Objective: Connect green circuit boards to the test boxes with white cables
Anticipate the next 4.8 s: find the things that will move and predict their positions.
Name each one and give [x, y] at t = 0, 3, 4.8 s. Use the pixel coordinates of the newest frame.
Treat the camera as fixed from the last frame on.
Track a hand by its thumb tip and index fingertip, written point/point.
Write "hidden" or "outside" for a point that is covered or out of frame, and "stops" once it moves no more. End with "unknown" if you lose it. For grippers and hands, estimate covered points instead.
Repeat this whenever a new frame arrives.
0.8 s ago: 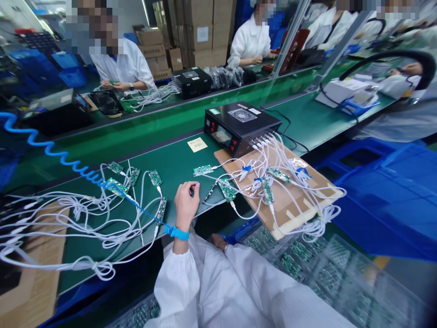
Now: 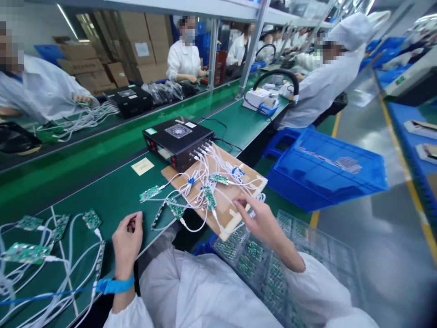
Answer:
green circuit board: [150, 193] [150, 193] [133, 181]
left hand: [141, 214]/[140, 215] [211, 89]/[217, 101] [127, 177]/[136, 189]
right hand: [233, 206]/[230, 207] [236, 165]/[231, 168] unknown

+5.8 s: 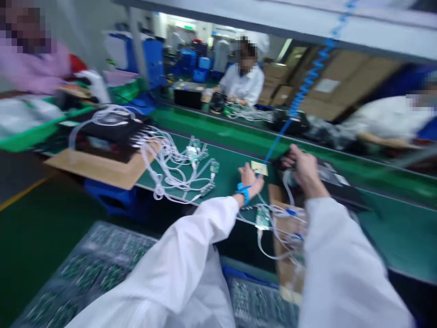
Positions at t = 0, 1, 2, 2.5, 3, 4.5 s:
green circuit board: [287, 162] [301, 171] hidden hidden hidden hidden
green circuit board: hidden hidden [247, 205] [277, 187] [270, 186] [293, 179]
left hand: [264, 176]/[262, 168] [305, 176]/[304, 183] [250, 184]/[245, 184] [279, 195]/[268, 200] [272, 187]/[264, 196] [285, 191]/[285, 192]
right hand: [293, 142]/[298, 157] [308, 146]/[321, 161] [244, 208]/[243, 204] [269, 187]/[269, 188] [259, 180]/[261, 192] [313, 156]/[300, 173]

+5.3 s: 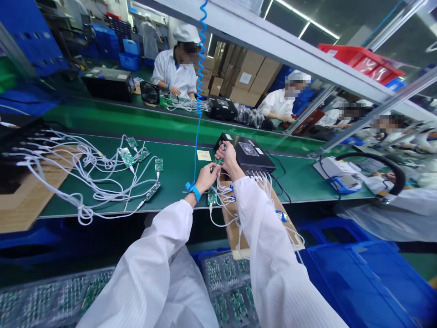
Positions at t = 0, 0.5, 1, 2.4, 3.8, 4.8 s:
green circuit board: [219, 161] [215, 158] [212, 158] [193, 168] hidden hidden
left hand: [220, 166]/[220, 174] [218, 161]/[216, 171] [214, 160]/[216, 169] [203, 168]/[200, 169] [201, 170]/[211, 182] [248, 195]/[243, 196]
right hand: [222, 139]/[225, 148] [217, 141]/[222, 146] [210, 142]/[217, 144] [206, 188]/[209, 184] [215, 206]/[219, 207] [248, 207]/[250, 210]

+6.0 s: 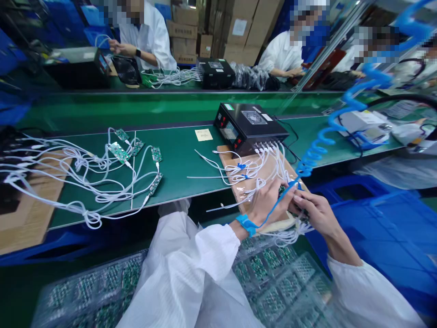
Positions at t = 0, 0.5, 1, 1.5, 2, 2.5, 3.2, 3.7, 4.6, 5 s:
green circuit board: [300, 210] [296, 205] [280, 210] [270, 213] [278, 214] hidden hidden hidden hidden hidden
stack of green circuit boards: [281, 190] [275, 189] [257, 176] [240, 165] [241, 206] [225, 227] [210, 252] [195, 276] [200, 265] [203, 256]
left hand: [294, 188]/[291, 189] [289, 183]/[286, 186] [266, 164]/[266, 170] [234, 139]/[239, 152] [270, 216]/[254, 202] [242, 232]/[236, 215] [219, 263]/[219, 241] [214, 281]/[204, 256] [211, 271]/[205, 251] [210, 258]/[203, 251]
right hand: [292, 195]/[297, 211] [290, 191]/[296, 208] [266, 204]/[263, 209] [260, 208]/[258, 216] [296, 186]/[273, 186] [251, 199]/[235, 194] [210, 258]/[211, 231] [193, 274]/[193, 262] [203, 254]/[200, 256] [209, 246]/[205, 248]

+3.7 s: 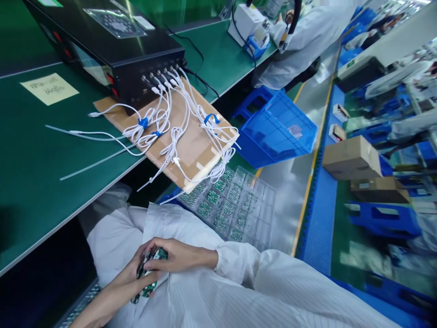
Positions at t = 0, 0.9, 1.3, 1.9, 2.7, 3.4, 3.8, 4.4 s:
stack of green circuit boards: [150, 271] [154, 254] [155, 242] [192, 213] [207, 213] [211, 207] [208, 209] [208, 208]
left hand: [167, 263]/[158, 240] [164, 253]/[157, 234] [159, 242]/[155, 236] [163, 235]/[160, 224] [162, 234]/[161, 228] stops
right hand: [144, 275]/[144, 259] [150, 245]/[153, 243] [156, 231]/[157, 231] [193, 206]/[195, 212] [207, 209]/[207, 213] [216, 209]/[214, 207] [209, 214]/[208, 212] [207, 214]/[207, 214]

